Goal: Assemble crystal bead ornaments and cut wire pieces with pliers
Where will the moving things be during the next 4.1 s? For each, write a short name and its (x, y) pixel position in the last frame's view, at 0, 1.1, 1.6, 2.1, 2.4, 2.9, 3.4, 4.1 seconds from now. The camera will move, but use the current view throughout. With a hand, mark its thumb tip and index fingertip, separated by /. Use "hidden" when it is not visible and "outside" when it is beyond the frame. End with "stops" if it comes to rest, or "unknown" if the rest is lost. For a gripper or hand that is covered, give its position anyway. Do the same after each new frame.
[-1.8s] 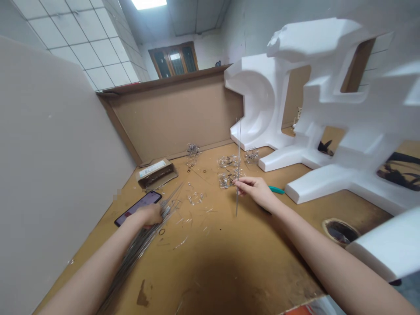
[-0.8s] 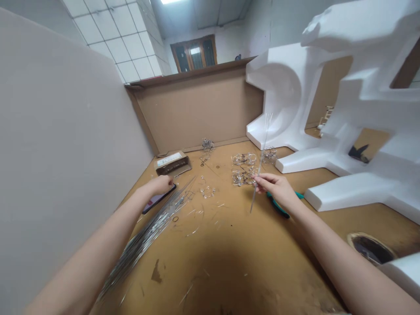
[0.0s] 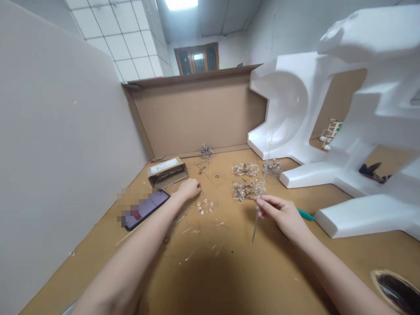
small bunch of thin silver wires: (261, 194) (259, 192) (259, 189) (260, 180) (252, 185) (244, 184) stops
left hand: (200, 189)/(198, 188) (214, 185)/(211, 181) (212, 183)/(210, 181) (256, 226)/(250, 225) (253, 229)/(251, 229) (254, 232)/(252, 234) (252, 230)/(251, 233) (254, 230)/(248, 232)
right hand: (257, 200)/(252, 200) (258, 199)/(252, 201) (257, 201)/(251, 201) (259, 202)/(254, 201) (254, 208)/(250, 211) (253, 215)/(260, 226) (255, 217)/(252, 222) (248, 216)/(244, 217)

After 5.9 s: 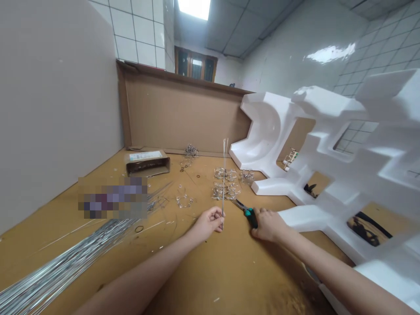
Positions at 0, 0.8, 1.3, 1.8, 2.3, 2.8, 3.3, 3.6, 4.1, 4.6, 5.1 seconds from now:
small bunch of thin silver wires: (224, 187) (229, 193) (235, 199) (238, 199) (238, 201) (239, 203) (239, 203) (235, 198) (235, 199) (232, 204) (238, 196)
teal-handled needle-nose pliers: (249, 214) (252, 217) (248, 215) (248, 215) (248, 217) (248, 219) (245, 220) (238, 221) stops
left hand: (228, 220)/(224, 217) (229, 226)/(228, 224) (232, 232)/(231, 231) (233, 235)/(232, 233) (234, 235)/(233, 234) (234, 238)/(233, 236) (233, 230)/(231, 233) (230, 217)/(231, 223) (227, 220)/(230, 226) (226, 219)/(229, 225) (231, 218)/(232, 223)
right hand: (254, 230)/(255, 216) (259, 232)/(249, 225) (254, 227)/(246, 223) (253, 229)/(247, 225) (251, 232)/(248, 227) (243, 227)/(252, 229) (241, 229)/(248, 231) (234, 229)/(236, 231) (240, 234)/(235, 231) (232, 225)/(236, 228) (232, 225)/(238, 232)

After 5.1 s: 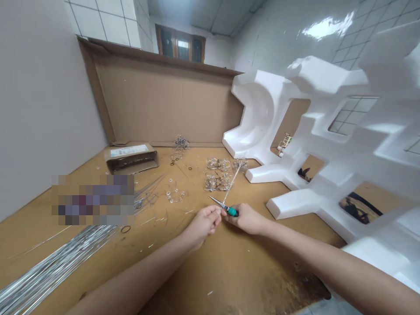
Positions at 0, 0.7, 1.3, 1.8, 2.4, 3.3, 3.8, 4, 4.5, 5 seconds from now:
small bunch of thin silver wires: (230, 187) (205, 205) (210, 218) (207, 222) (207, 215) (204, 192) (207, 191) (204, 191) (193, 203) (198, 200)
teal-handled needle-nose pliers: (232, 212) (228, 224) (223, 239) (223, 239) (219, 246) (254, 237) (258, 238) stops
left hand: (223, 210)/(225, 216) (210, 193)/(213, 198) (219, 201)/(220, 207) (220, 201)/(219, 211) (209, 200)/(213, 204) (206, 197)/(207, 201) (206, 202)/(204, 206) (204, 198)/(203, 205) (200, 206)/(206, 197) (199, 208)/(207, 194)
right hand: (225, 217)/(232, 223) (231, 229)/(232, 232) (227, 244)/(228, 246) (227, 248)/(228, 248) (227, 252)/(223, 248) (252, 244)/(245, 231) (250, 220)/(247, 217) (240, 200)/(234, 200) (234, 203)/(234, 205) (234, 203)/(236, 206)

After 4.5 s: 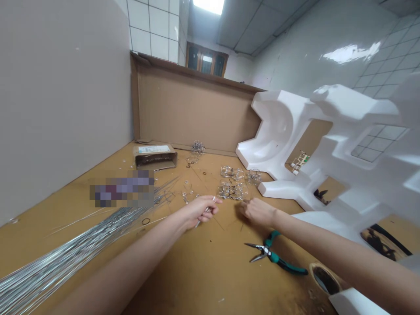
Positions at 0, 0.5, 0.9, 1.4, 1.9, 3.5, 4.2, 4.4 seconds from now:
small bunch of thin silver wires: (210, 206) (215, 204) (214, 207) (215, 210) (209, 220) (228, 201) (221, 187) (231, 215)
left hand: (217, 210)/(222, 202) (217, 212)/(222, 200) (219, 214)/(224, 205) (221, 217)/(225, 208) (220, 209)/(224, 208) (231, 206)/(233, 213) (227, 204)/(231, 215) (233, 219)/(233, 232)
right hand: (247, 214)/(246, 215) (247, 213)/(248, 216) (245, 216)/(247, 220) (246, 217)/(249, 222) (246, 220)/(246, 225) (230, 209)/(222, 198) (242, 203)/(236, 192) (247, 200)/(240, 194)

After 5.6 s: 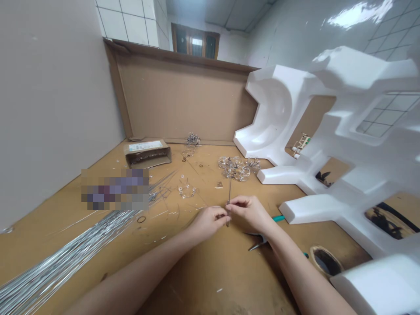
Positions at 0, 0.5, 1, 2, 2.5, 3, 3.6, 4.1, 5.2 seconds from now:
small bunch of thin silver wires: (229, 201) (230, 195) (230, 195) (228, 199) (243, 188) (247, 187) (237, 196) (239, 193) (224, 190)
left hand: (229, 218)/(228, 225) (236, 222)/(234, 227) (235, 221)/(233, 225) (228, 217)/(228, 222) (200, 196)/(201, 200) (211, 187)/(211, 189) (232, 180)/(224, 179) (225, 191)/(226, 195) (231, 193)/(229, 198)
right hand: (227, 207)/(226, 209) (229, 205)/(228, 206) (230, 208)/(228, 207) (228, 209)/(228, 212) (240, 190)/(238, 193) (246, 186)/(243, 190) (236, 195)/(234, 201) (239, 196)/(235, 199) (227, 206)/(223, 208)

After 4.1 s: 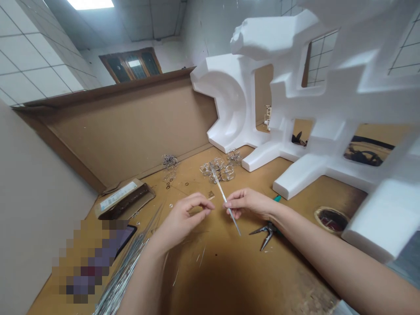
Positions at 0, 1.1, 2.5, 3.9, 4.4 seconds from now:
small bunch of thin silver wires: (226, 201) (212, 204) (220, 191) (207, 225) (210, 225)
teal-handled needle-nose pliers: (272, 227) (272, 227) (272, 227) hidden (256, 222)
left hand: (209, 209)/(213, 212) (219, 204)/(220, 209) (209, 237)/(211, 239) (214, 239)/(220, 241) (216, 242)/(223, 243)
right hand: (226, 206)/(225, 209) (223, 217)/(221, 220) (221, 207)/(219, 212) unknown

